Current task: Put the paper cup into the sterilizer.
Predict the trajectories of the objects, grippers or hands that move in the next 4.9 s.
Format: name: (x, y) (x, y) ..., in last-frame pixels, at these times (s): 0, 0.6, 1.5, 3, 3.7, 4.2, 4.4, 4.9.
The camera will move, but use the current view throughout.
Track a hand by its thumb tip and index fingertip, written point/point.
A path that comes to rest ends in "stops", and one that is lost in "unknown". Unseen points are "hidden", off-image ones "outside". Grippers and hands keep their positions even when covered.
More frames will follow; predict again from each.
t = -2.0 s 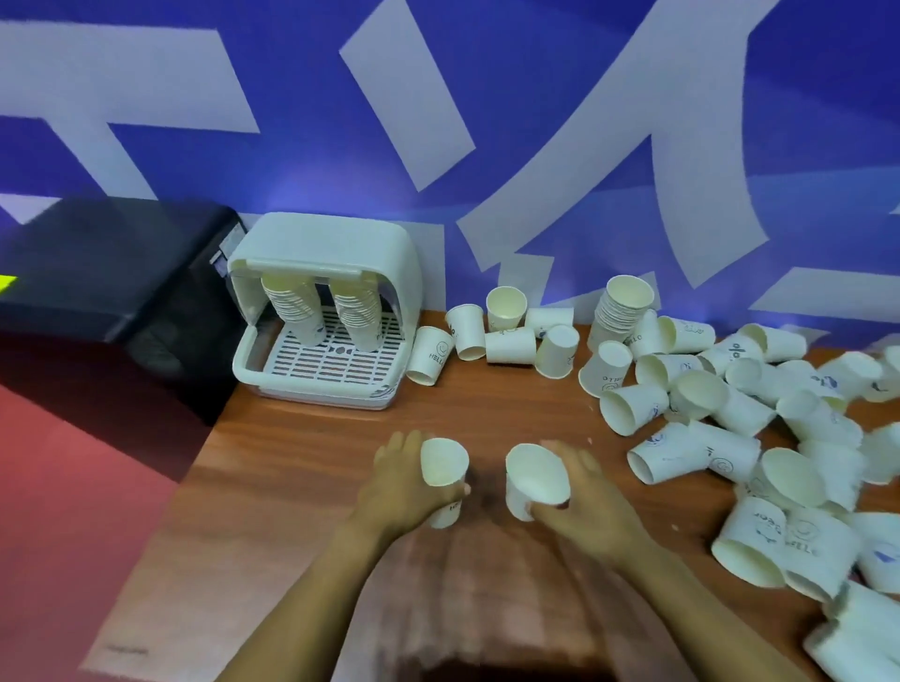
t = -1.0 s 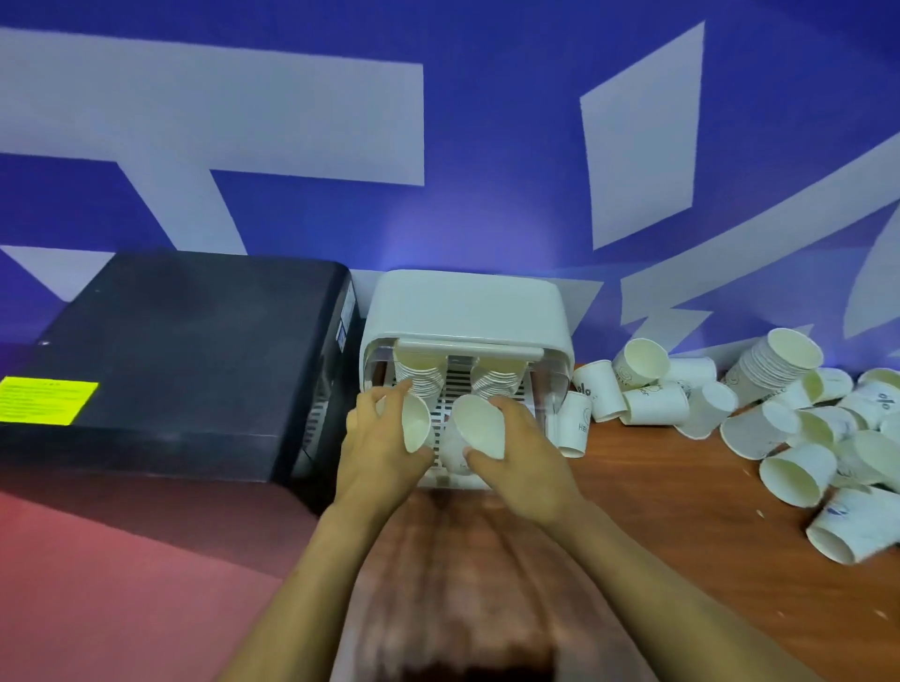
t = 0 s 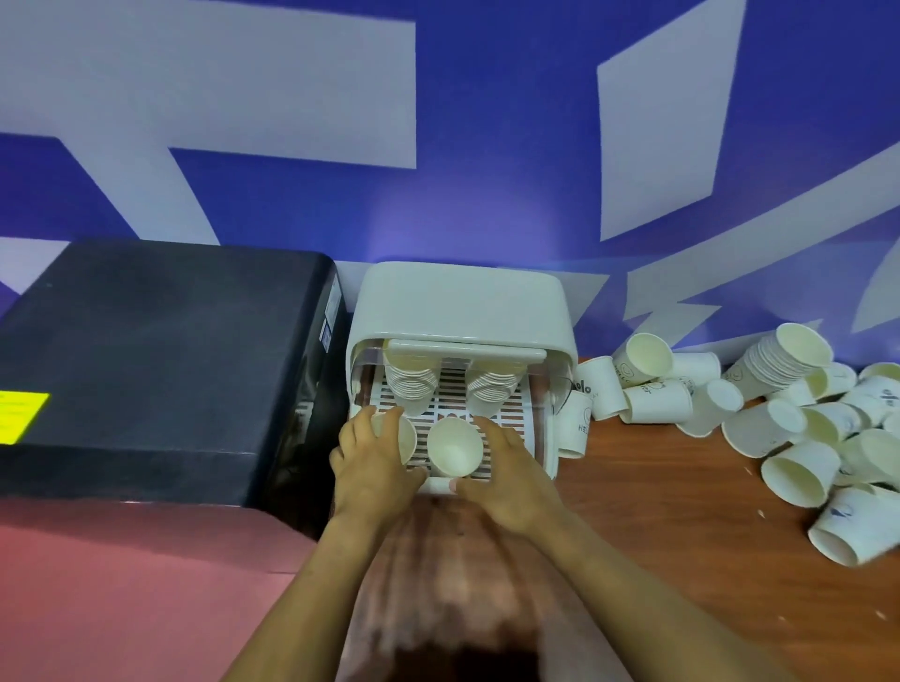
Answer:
white paper cup: (572, 423) (572, 423) (576, 401) (629, 570) (440, 508) (379, 425) (385, 427) (393, 437)
white paper cup: (657, 402) (657, 402) (652, 401) (697, 548) (535, 531) (454, 449) (452, 432) (449, 442)
left hand: (430, 463)/(397, 401) (599, 547)/(582, 480) (590, 418)/(587, 379) (675, 592)/(606, 513) (451, 531)/(425, 437) (392, 440)/(368, 362) (399, 436)/(377, 372) (394, 459)/(396, 394)
right hand: (446, 478)/(474, 409) (621, 545)/(624, 489) (677, 412)/(662, 369) (705, 566)/(695, 501) (531, 560)/(538, 469) (443, 471)/(453, 395) (441, 439)/(455, 375) (433, 461)/(455, 397)

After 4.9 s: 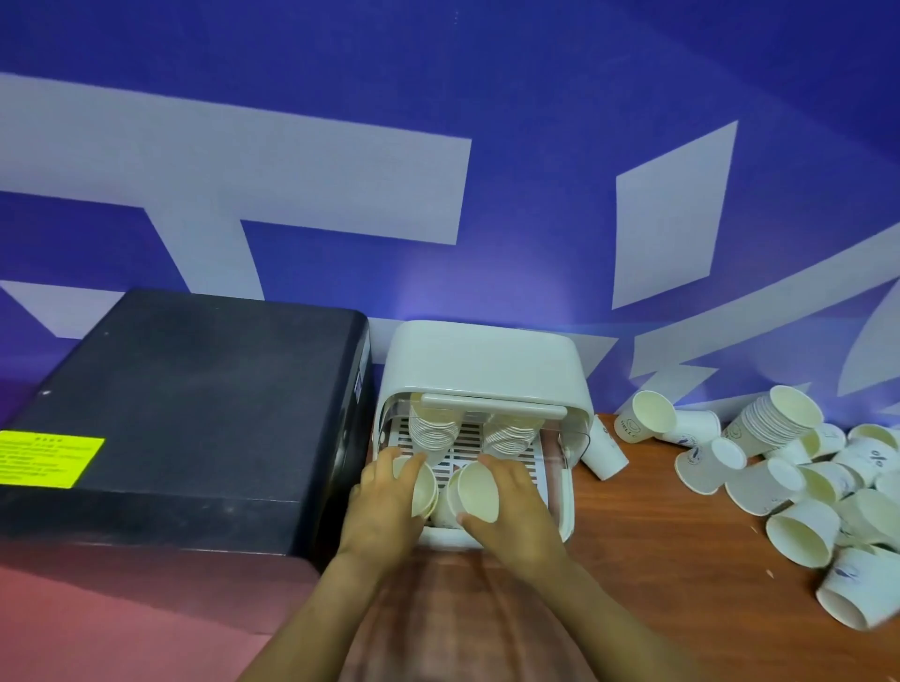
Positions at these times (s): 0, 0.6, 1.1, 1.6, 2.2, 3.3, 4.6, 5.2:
white paper cup with percent mark: (602, 449) (602, 449) (602, 449) (602, 449) (604, 440) (602, 487) (658, 575) (462, 565)
white paper cup: (710, 464) (710, 464) (710, 464) (710, 464) (702, 466) (694, 482) (707, 569) (554, 555)
left hand: (420, 510)/(423, 445) (450, 540)/(436, 458) (525, 615)/(514, 533) (662, 621)/(643, 550) (700, 473)/(671, 427) (657, 479)/(619, 438) (734, 645)/(693, 539) (493, 618)/(459, 518)
right hand: (459, 513)/(479, 449) (476, 558)/(496, 479) (589, 642)/(592, 561) (722, 646)/(711, 575) (765, 493)/(749, 439) (739, 489)/(730, 451) (757, 628)/(760, 529) (569, 617)/(573, 517)

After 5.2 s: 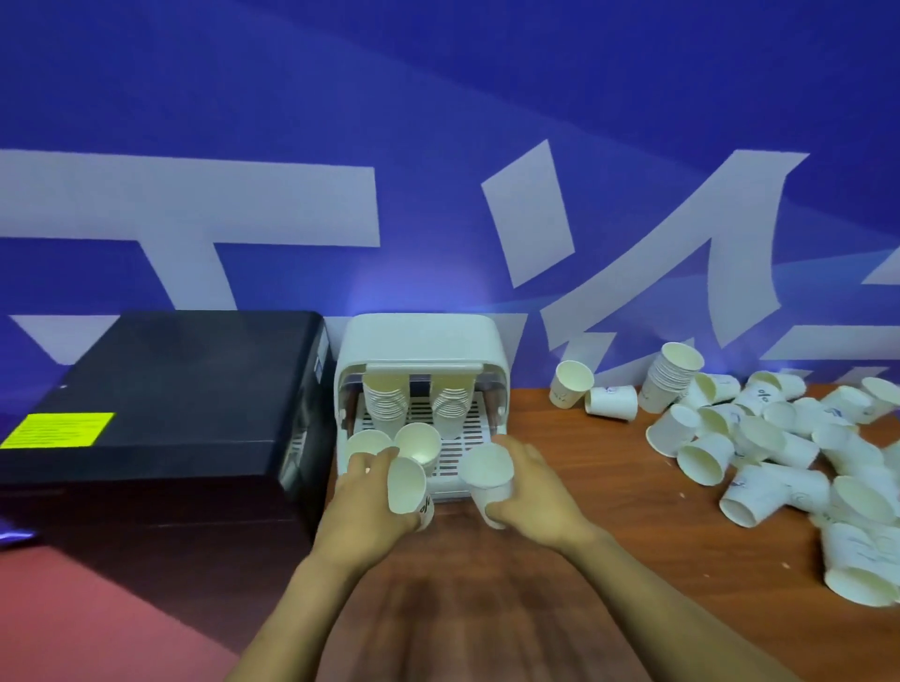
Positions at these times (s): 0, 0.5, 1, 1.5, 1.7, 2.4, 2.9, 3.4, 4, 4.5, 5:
white paper cup with percent mark: (409, 491) (375, 427) (375, 440) (377, 447) (368, 449) stops
white paper cup: (488, 482) (436, 425) (420, 437) (419, 453) stops
white paper cup: (672, 429) (672, 429) (672, 429) (672, 429) (672, 429) (672, 429) (672, 429) (672, 429) (665, 431) (646, 454) (639, 481)
white paper cup: (706, 458) (706, 458) (706, 458) (706, 458) (706, 458) (706, 458) (706, 458) (698, 463) (684, 474) (684, 464) (687, 464)
left hand: (426, 507)/(399, 443) (390, 438)/(371, 387) (390, 450)/(368, 401) (394, 462)/(376, 408) (404, 462)/(388, 403) (521, 507)/(512, 462) (720, 502)/(694, 463) (704, 442)/(705, 388) (675, 439)/(675, 409) (672, 457)/(633, 426) (671, 507)/(631, 467)
right hand: (488, 508)/(490, 439) (432, 451)/(440, 390) (415, 453)/(423, 400) (411, 470)/(433, 415) (434, 475)/(451, 426) (578, 522)/(576, 498) (755, 506)/(741, 481) (741, 459)/(719, 431) (719, 463)/(688, 432) (718, 462)/(700, 434) (722, 482)/(702, 423)

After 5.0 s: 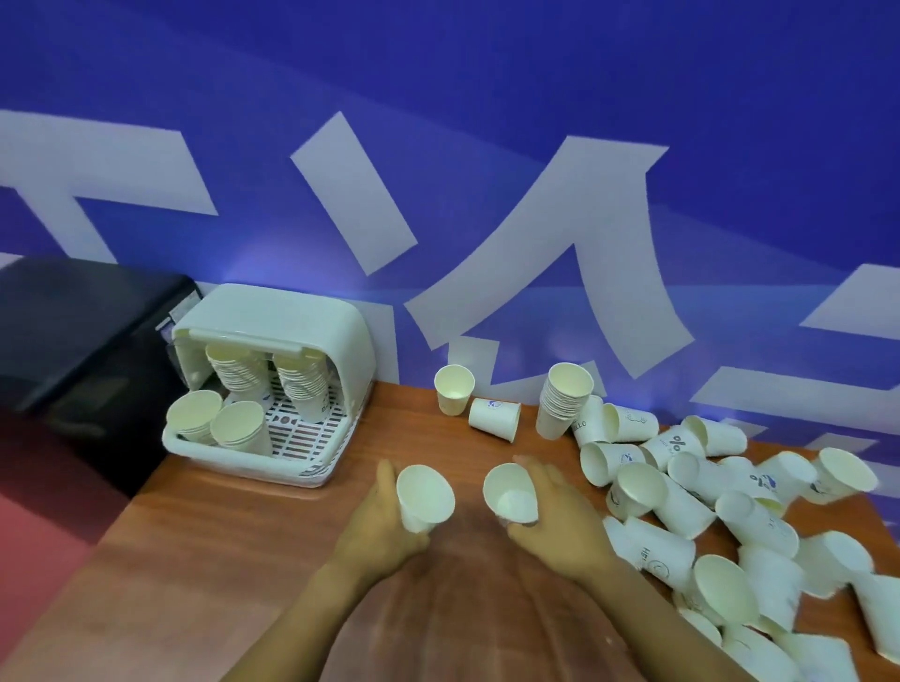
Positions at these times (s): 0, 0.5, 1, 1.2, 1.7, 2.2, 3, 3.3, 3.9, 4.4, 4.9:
white paper cup: (423, 499) (319, 493) (180, 453) (157, 409) (160, 374) (186, 400) (197, 412) stops
white paper cup: (510, 495) (438, 499) (278, 483) (259, 449) (231, 402) (236, 412) (244, 422) stops
left hand: (433, 533)/(407, 480) (308, 539)/(319, 452) (172, 472)/(186, 409) (151, 433)/(162, 378) (164, 389)/(157, 349) (190, 411)/(183, 378) (217, 470)/(242, 430) (279, 489)/(304, 459) (415, 427)/(424, 397) (474, 395)/(445, 360) (467, 410)/(446, 378)
right hand: (502, 520)/(513, 451) (410, 520)/(443, 455) (239, 501)/(276, 430) (220, 465)/(255, 403) (194, 415)/(227, 361) (197, 418)/(244, 370) (258, 489)/(288, 460) (345, 508)/(371, 485) (485, 443)/(494, 421) (497, 432)/(506, 392) (492, 443)/(507, 402)

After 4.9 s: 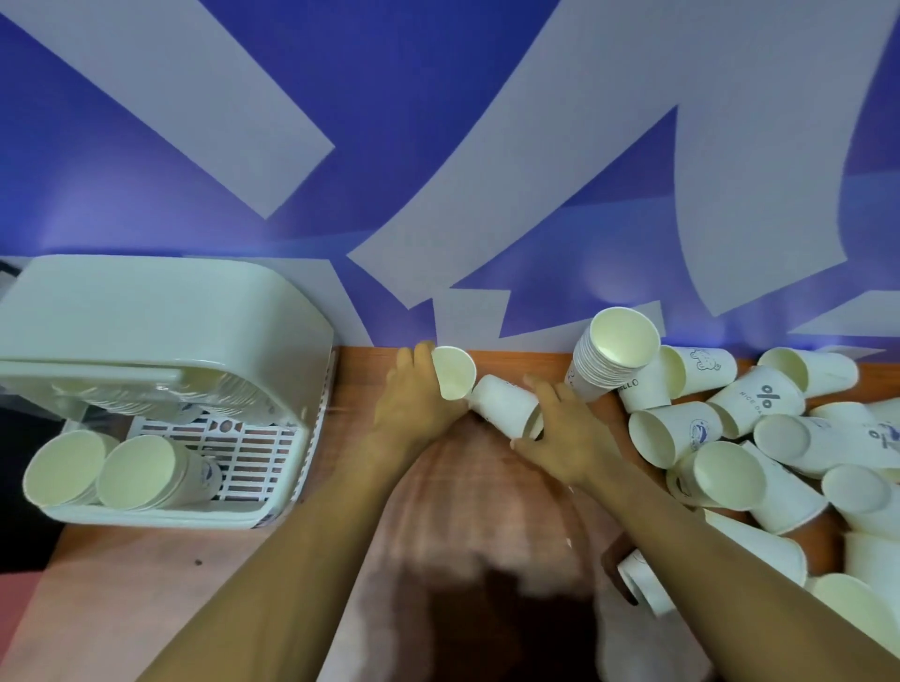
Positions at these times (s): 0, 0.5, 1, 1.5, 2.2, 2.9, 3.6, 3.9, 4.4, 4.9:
white paper cup: (451, 374) (355, 478) (113, 545) outside (10, 461) (84, 464) (69, 471) stops
white paper cup with blue logo: (506, 406) (459, 491) (258, 566) (117, 545) (94, 467) (144, 472) stops
white HELLO paper cup: (762, 550) (762, 550) (762, 550) (762, 550) (762, 550) (762, 550) (762, 550) (762, 550) (762, 550) (735, 544)
left hand: (471, 399)/(434, 350) (371, 515)/(338, 434) (105, 602)/(76, 484) outside (4, 496)/outside (69, 512)/(72, 428) (36, 599)/(40, 487) (159, 663)/(180, 566) outside/(550, 619) (670, 603)/(640, 528)
right hand: (511, 439)/(525, 372) (436, 516)/(461, 433) (205, 594)/(249, 495) (36, 576)/(105, 472) (33, 502)/(70, 409) (82, 513)/(132, 427) (170, 658)/(216, 551) outside/(311, 630) outside/(681, 660) (790, 607)/(793, 534)

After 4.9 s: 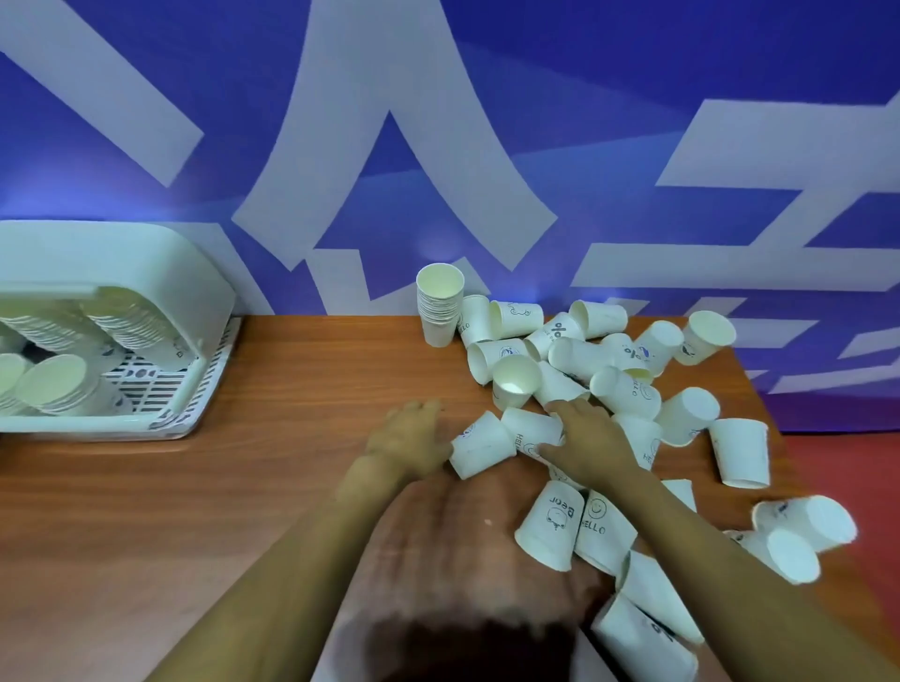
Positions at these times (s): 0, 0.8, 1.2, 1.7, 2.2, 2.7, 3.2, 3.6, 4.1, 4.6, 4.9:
white paper cup with blue print: (481, 444) (474, 431) (412, 413) (300, 429) (58, 443) outside outside (15, 380) (7, 379) stops
white HELLO paper cup: (533, 432) (522, 433) (495, 424) (401, 438) (160, 441) (56, 397) (30, 359) (66, 384) (74, 379) stops
left hand: (450, 443)/(442, 404) (484, 450)/(464, 404) (425, 436)/(392, 375) (301, 455)/(283, 390) (22, 477)/(36, 405) outside outside outside outside (155, 516)/(181, 485) (279, 502)/(296, 472)
right hand: (534, 443)/(547, 402) (525, 440)/(532, 398) (499, 446)/(504, 390) (381, 461)/(406, 388) (101, 473)/(150, 395) outside/(35, 345) outside (10, 411)/(53, 348) (45, 423)/(84, 361) (241, 490)/(258, 475) (371, 495)/(377, 479)

